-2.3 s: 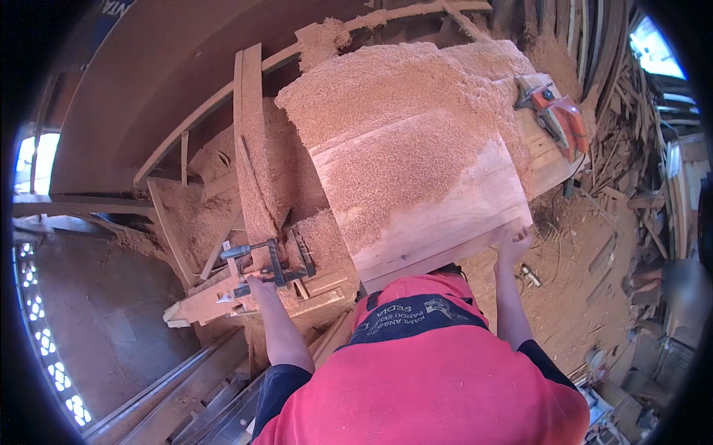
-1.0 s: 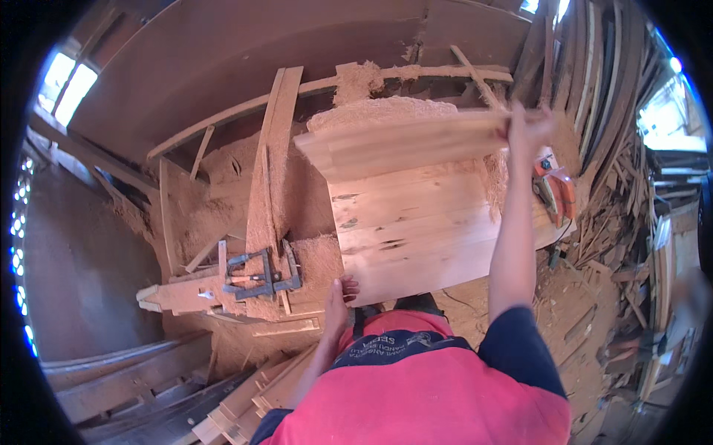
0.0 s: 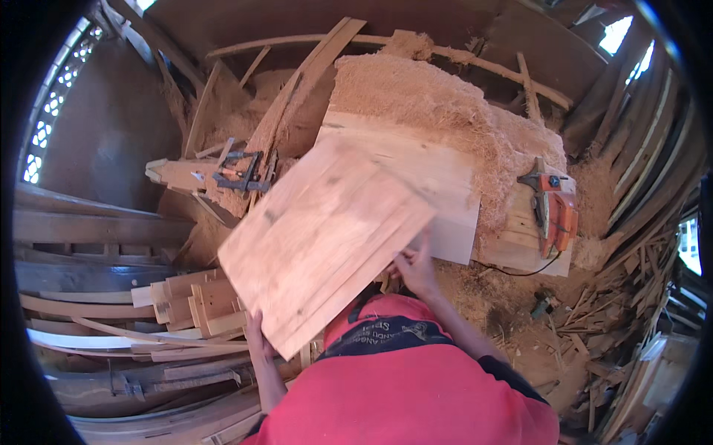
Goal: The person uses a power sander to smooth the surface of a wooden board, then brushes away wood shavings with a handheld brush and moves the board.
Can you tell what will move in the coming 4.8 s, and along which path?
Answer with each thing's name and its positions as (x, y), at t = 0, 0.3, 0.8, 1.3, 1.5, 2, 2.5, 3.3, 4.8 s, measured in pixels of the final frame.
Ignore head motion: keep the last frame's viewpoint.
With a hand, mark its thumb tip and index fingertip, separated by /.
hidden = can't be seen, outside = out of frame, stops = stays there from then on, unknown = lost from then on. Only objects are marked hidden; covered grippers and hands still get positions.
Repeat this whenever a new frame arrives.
square wooden panel: (323, 245) (312, 245) (369, 176) (376, 179) (381, 179) (395, 183) (401, 186) (379, 166) (379, 166)
metal F-clamp: (247, 176) (247, 176) (247, 176) (247, 176) (247, 176) (249, 180) (250, 181) (233, 158) (281, 144)
left hand: (262, 313)/(258, 299) (283, 317)/(274, 310) (305, 244)/(312, 239) (298, 232)/(298, 229) (300, 232)/(301, 229) (244, 195)/(255, 199) (247, 188)/(254, 189) (235, 163)/(237, 171) (290, 150)/(288, 155)
right hand: (396, 256)/(428, 230) (392, 247)/(404, 221) (425, 242)/(434, 234) (432, 260)/(445, 239) (438, 261)/(450, 242) (433, 261)/(447, 244) (440, 262)/(451, 247) (316, 153)/(324, 138) (280, 146)/(294, 135)

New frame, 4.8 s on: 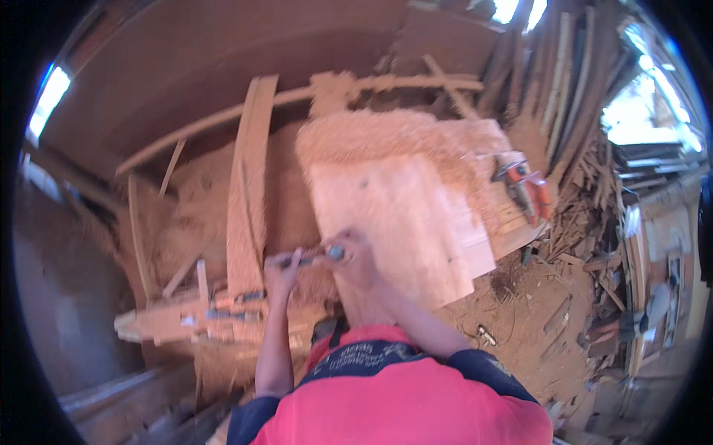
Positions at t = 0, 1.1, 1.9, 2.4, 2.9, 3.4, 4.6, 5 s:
metal F-clamp: (312, 258) (328, 249) (325, 247) (323, 248) (337, 246) (325, 253) (324, 245) (324, 245)
orange electric planer: (526, 189) (526, 189) (526, 189) (526, 189) (526, 189) (525, 186) (535, 249) (487, 325)
left hand: (298, 252)/(293, 257) (313, 240)/(303, 246) (316, 238)/(304, 245) (314, 239)/(301, 243) (376, 244)/(356, 230) (351, 223)/(353, 233) (438, 257)/(411, 250) (520, 337)/(522, 321)
right hand: (319, 262)/(325, 244) (334, 206)/(322, 223) (352, 247)/(354, 227) (347, 250)/(352, 229) (394, 234)/(402, 213) (535, 203)/(548, 191) (568, 246)/(554, 250) (512, 323)/(498, 323)

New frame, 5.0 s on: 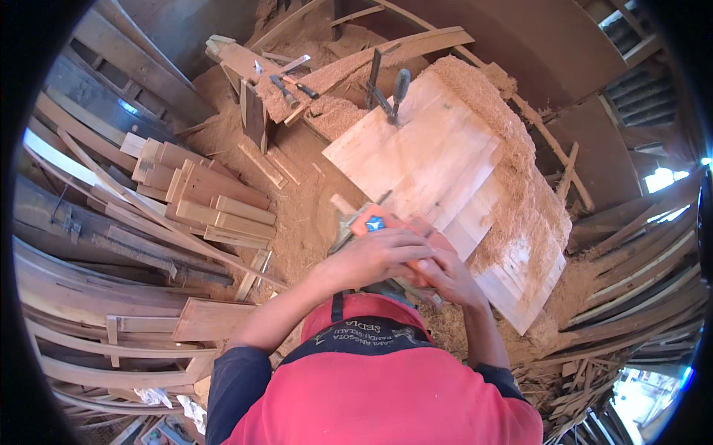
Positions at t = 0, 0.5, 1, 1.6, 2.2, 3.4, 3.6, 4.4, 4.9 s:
orange electric planer: (401, 247) (449, 277) (436, 251) (351, 168) (414, 230) (377, 191) (418, 224) (343, 156) (409, 209)
left hand: (412, 280)/(434, 259) (422, 290)/(408, 257) (402, 247)/(371, 238) (328, 176)/(310, 175) (392, 237)/(367, 228) (335, 186)/(320, 187) (385, 229)/(363, 221) (312, 164)/(293, 163) (357, 212)/(339, 205)
right hand: (422, 262)/(411, 258) (445, 297)/(443, 271) (446, 278)/(449, 272) (368, 198)/(369, 187) (432, 266)/(437, 257) (376, 212)/(380, 192) (426, 261)/(430, 242) (348, 184)/(354, 173) (402, 244)/(407, 228)

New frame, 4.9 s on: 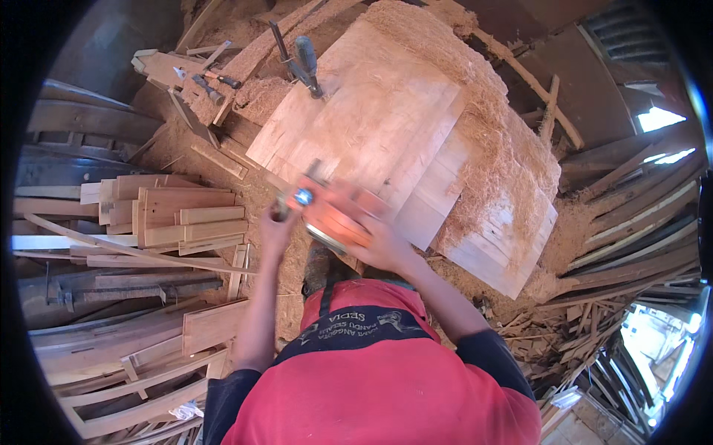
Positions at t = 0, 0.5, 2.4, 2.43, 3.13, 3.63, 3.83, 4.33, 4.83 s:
orange electric planer: (336, 216) (364, 229) (251, 163) (253, 165) (347, 223) (247, 162) (295, 194) (359, 233) (240, 165)
left hand: (298, 210)/(281, 203) (330, 226)/(305, 214) (227, 160)/(214, 162) (229, 164)/(215, 164) (314, 218)/(288, 213) (213, 166)/(211, 170) (254, 188)/(247, 185) (323, 228)/(301, 220) (209, 163)/(210, 165)
right hand: (347, 245)/(352, 223) (379, 262)/(384, 246) (254, 182)/(265, 167) (258, 186)/(268, 169) (361, 250)/(367, 234) (250, 185)/(258, 171) (304, 219)/(311, 203) (373, 263)/(381, 248) (246, 182)/(253, 169)

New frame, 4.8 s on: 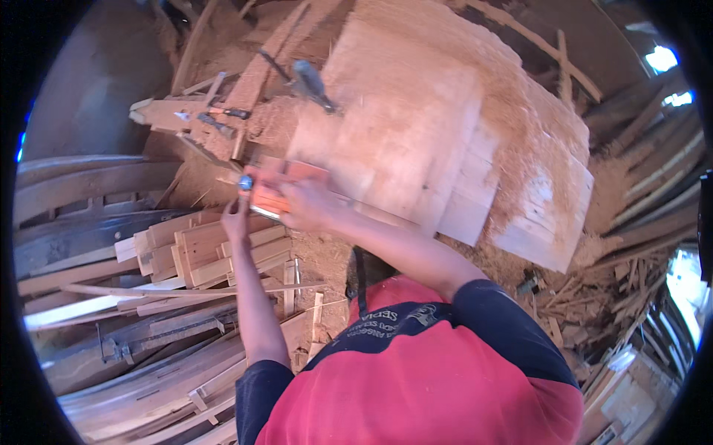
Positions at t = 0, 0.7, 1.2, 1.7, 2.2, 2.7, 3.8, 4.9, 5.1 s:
orange electric planer: (278, 191) (424, 246) (303, 197) (421, 245) (372, 223) (294, 192) (316, 200) (311, 188) (313, 190)
left hand: (247, 193)/(247, 194) (388, 246)/(359, 236) (272, 197)/(257, 196) (383, 245)/(356, 236) (339, 225)/(315, 221) (267, 196)/(259, 194) (283, 199)/(264, 197) (279, 189)/(261, 190) (279, 191)/(262, 189)
right hand: (290, 211)/(294, 197) (443, 274)/(446, 256) (312, 218)/(319, 203) (440, 271)/(443, 254) (388, 249)/(393, 234) (307, 218)/(313, 202) (321, 218)/(325, 202) (324, 206)/(318, 188) (324, 208)/(327, 194)

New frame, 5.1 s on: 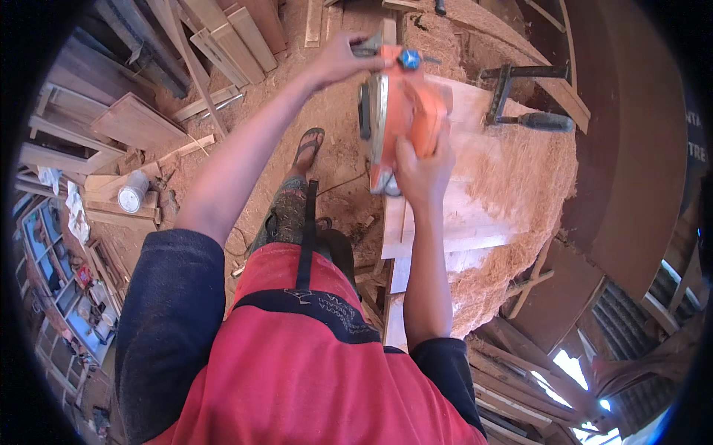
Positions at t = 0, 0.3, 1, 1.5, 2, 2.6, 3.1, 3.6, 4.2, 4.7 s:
orange electric planer: (408, 115) (394, 268) (409, 116) (394, 244) (412, 128) (406, 187) (400, 214) (405, 172) (392, 267) (411, 133)
left hand: (388, 69)/(370, 42) (374, 233)/(360, 183) (387, 75)/(374, 45) (376, 209)/(361, 158) (387, 87)/(369, 49) (384, 142)/(369, 96) (378, 173)/(364, 130) (383, 131)/(369, 88) (372, 236)/(361, 193) (386, 88)/(369, 52)
right hand: (403, 141)/(417, 138) (384, 298)/(394, 288) (399, 150)/(413, 133) (379, 282)/(393, 269) (402, 160)/(416, 145) (393, 225)/(404, 211) (387, 251)/(401, 238) (395, 211)/(410, 191) (378, 302)/(389, 291) (399, 162)/(412, 148)

